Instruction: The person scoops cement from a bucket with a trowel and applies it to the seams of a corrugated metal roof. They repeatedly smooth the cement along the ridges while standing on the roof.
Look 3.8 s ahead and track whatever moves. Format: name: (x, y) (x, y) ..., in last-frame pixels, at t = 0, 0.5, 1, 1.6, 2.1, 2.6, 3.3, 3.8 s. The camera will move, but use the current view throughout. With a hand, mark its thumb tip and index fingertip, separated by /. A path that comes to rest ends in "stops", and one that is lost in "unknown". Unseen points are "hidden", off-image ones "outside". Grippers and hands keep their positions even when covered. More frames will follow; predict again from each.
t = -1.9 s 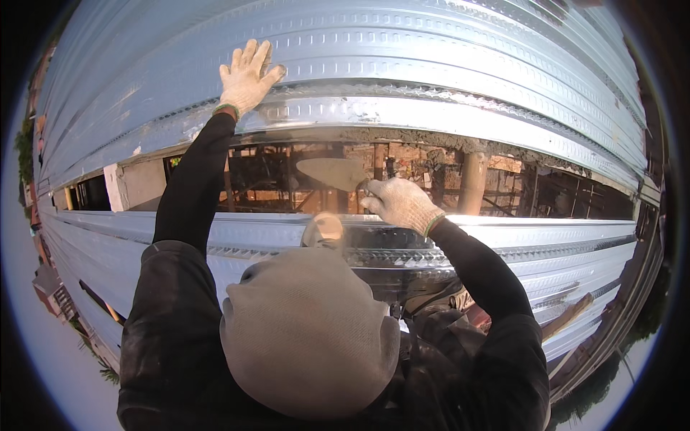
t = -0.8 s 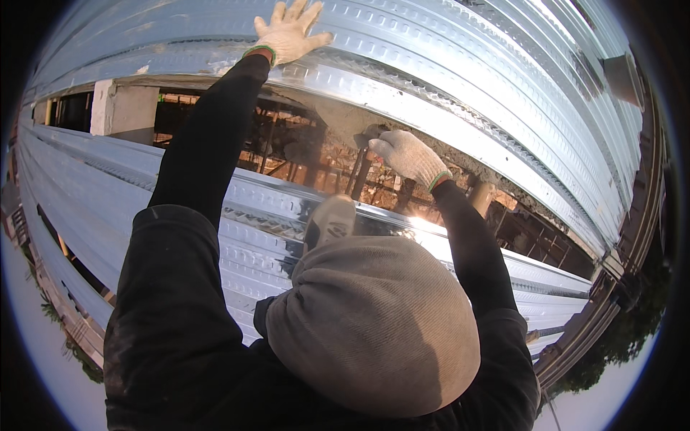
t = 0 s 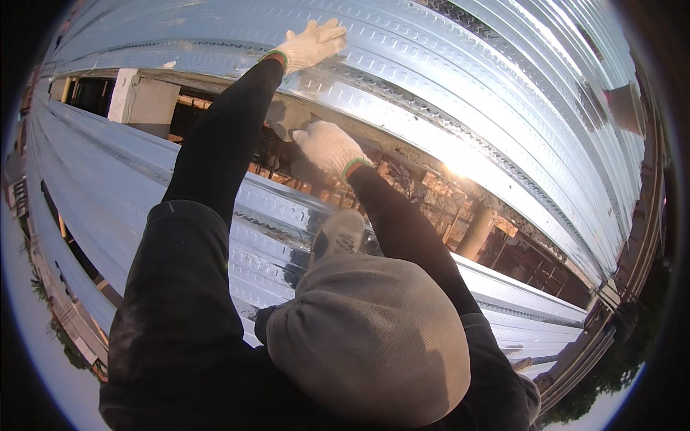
pointed trowel with wooden handle: (289, 121) (277, 122) (211, 100) (217, 95) (249, 103) (306, 112) (350, 145) (338, 135)
left hand: (344, 49)/(343, 29) (205, 190)/(190, 181) (205, 196)/(191, 185) stops
right hand: (296, 133)/(312, 141) (288, 131)/(306, 140) (219, 109)/(232, 120) (220, 101)/(231, 115) (258, 113)/(277, 128) (319, 121)/(331, 136) (365, 177)/(380, 173) (349, 155)/(364, 153)

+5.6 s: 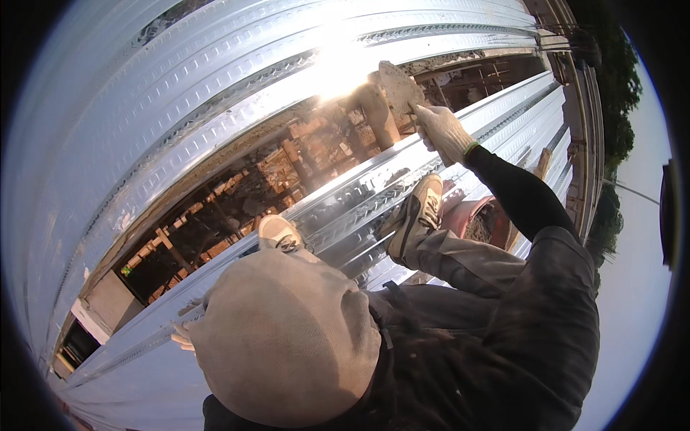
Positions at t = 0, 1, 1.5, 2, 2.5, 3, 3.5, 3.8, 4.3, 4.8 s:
pointed trowel with wooden handle: (403, 93) (372, 108) (312, 120) (280, 158) (369, 106) (356, 127) (309, 138) (379, 105) (513, 137) (431, 87)
left hand: (247, 299)/(224, 278) (317, 277)/(288, 238) (305, 290)/(273, 252) (315, 285)/(283, 245) (322, 279)/(290, 238) (305, 306)/(278, 267) (296, 283)/(270, 244) (267, 252)/(241, 218) (191, 210)/(165, 197) (221, 71)/(209, 44)
right hand: (422, 109)/(425, 125) (366, 117)/(348, 129) (304, 133)/(289, 148) (292, 185)/(302, 192) (387, 132)/(396, 129) (339, 162)/(348, 156) (295, 146)/(284, 156) (366, 120)/(354, 123) (476, 100)/(471, 107) (434, 95)/(425, 89)

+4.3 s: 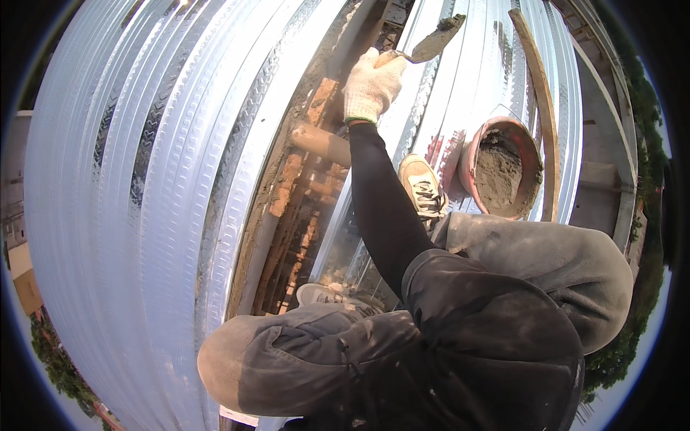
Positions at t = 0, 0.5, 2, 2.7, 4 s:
pointed trowel with wooden handle: (431, 44) (327, 79) (304, 115) (481, 42) hidden
red bucket of cement: (501, 169) (501, 169) (501, 169) (501, 169) outside
left hand: (250, 320)/(230, 322) (190, 224)/(166, 215) unknown
right hand: (360, 54)/(367, 62) (337, 81)/(322, 87) (297, 133)/(292, 147) (510, 91)/(517, 89) outside

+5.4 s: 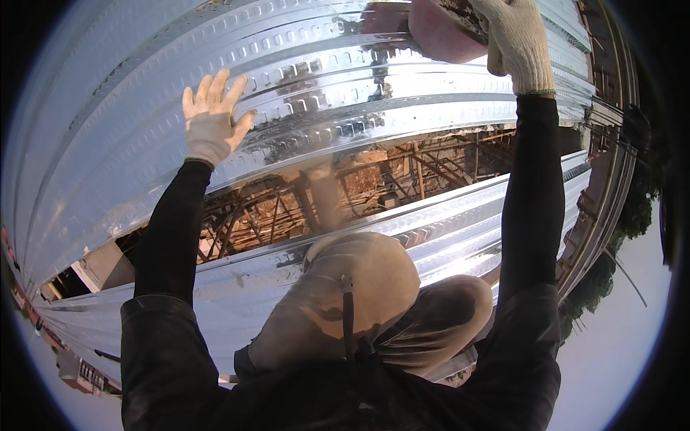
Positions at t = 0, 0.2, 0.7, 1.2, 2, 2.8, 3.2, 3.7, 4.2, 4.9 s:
pointed trowel with wooden handle: (474, 19) (505, 68) outside outside outside (613, 60) (559, 87) (547, 101) (566, 124) (528, 103)
red bucket of cement: (451, 24) (461, 47) (488, 53) (488, 53) (488, 53) (488, 53) (488, 53) (504, 77) (529, 101) (568, 148)
left hand: (245, 114)/(241, 79) (238, 114)/(234, 79) (224, 105)/(224, 74) (233, 87)/(217, 50) (357, 107)/(351, 36) (342, 104)/(349, 33) (340, 93)/(358, 30) (483, 13)/(455, 5) (509, 33)/(492, 22) (556, 90)/(550, 67)
right hand: (485, 1)/(484, 2) (488, 9)/(484, 7) (500, 53)/(487, 39) (514, 42)/(496, 28) (518, 15)/(513, 3) (587, 76)/(576, 64) (580, 78)/(569, 65) (575, 76)/(564, 65) (587, 104)/(577, 90) (520, 137)/(527, 129)

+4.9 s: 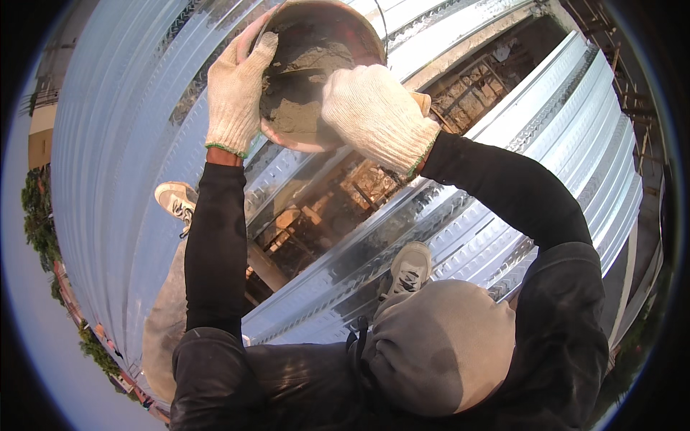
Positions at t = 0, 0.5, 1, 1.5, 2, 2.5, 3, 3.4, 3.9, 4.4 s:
pointed trowel with wooden handle: (307, 75) (331, 107) (328, 112) (442, 94) (439, 89) (422, 100) (415, 117) (408, 121) (434, 97) (391, 128)
red bucket of cement: (318, 75) (319, 81) (318, 79) (256, 85) (260, 85) (255, 87) (254, 84) (254, 82) (249, 83) (247, 82)
left hand: (269, 41)/(268, 25) (285, 45)/(277, 25) (297, 39)/(293, 17) (210, 66)/(220, 65) (209, 67)/(217, 68) (207, 68)/(214, 66) (207, 67)/(217, 68) (207, 67)/(215, 68) stops
right hand: (355, 111)/(351, 95) (374, 122)/(383, 119) (352, 140)/(362, 155) (443, 144)/(445, 158) (411, 114)/(413, 122) (386, 122)/(393, 128) (379, 142)/(388, 145) (381, 147)/(389, 150) (405, 124)/(415, 123) (359, 158)/(369, 154)

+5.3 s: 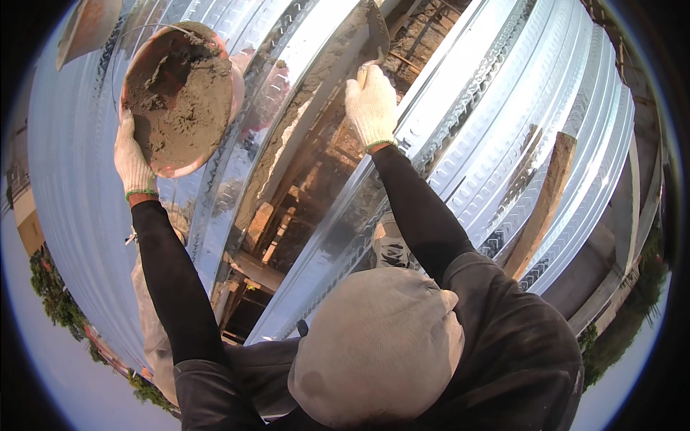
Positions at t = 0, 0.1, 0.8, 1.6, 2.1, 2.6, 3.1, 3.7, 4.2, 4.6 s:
pointed trowel with wooden handle: (374, 39) (371, 40) (336, 90) (341, 81) (330, 79) (318, 83) (325, 75) (380, 36) (370, 23) (388, 12)
right hand: (356, 78)/(366, 76) (346, 89)/(358, 84) (310, 143)/(318, 138) (301, 129)/(309, 130) (302, 121)/(310, 121) (287, 123)/(299, 120) (297, 108)/(309, 107) (339, 55)/(343, 62) (316, 56)/(332, 51) (355, 54)/(355, 53)

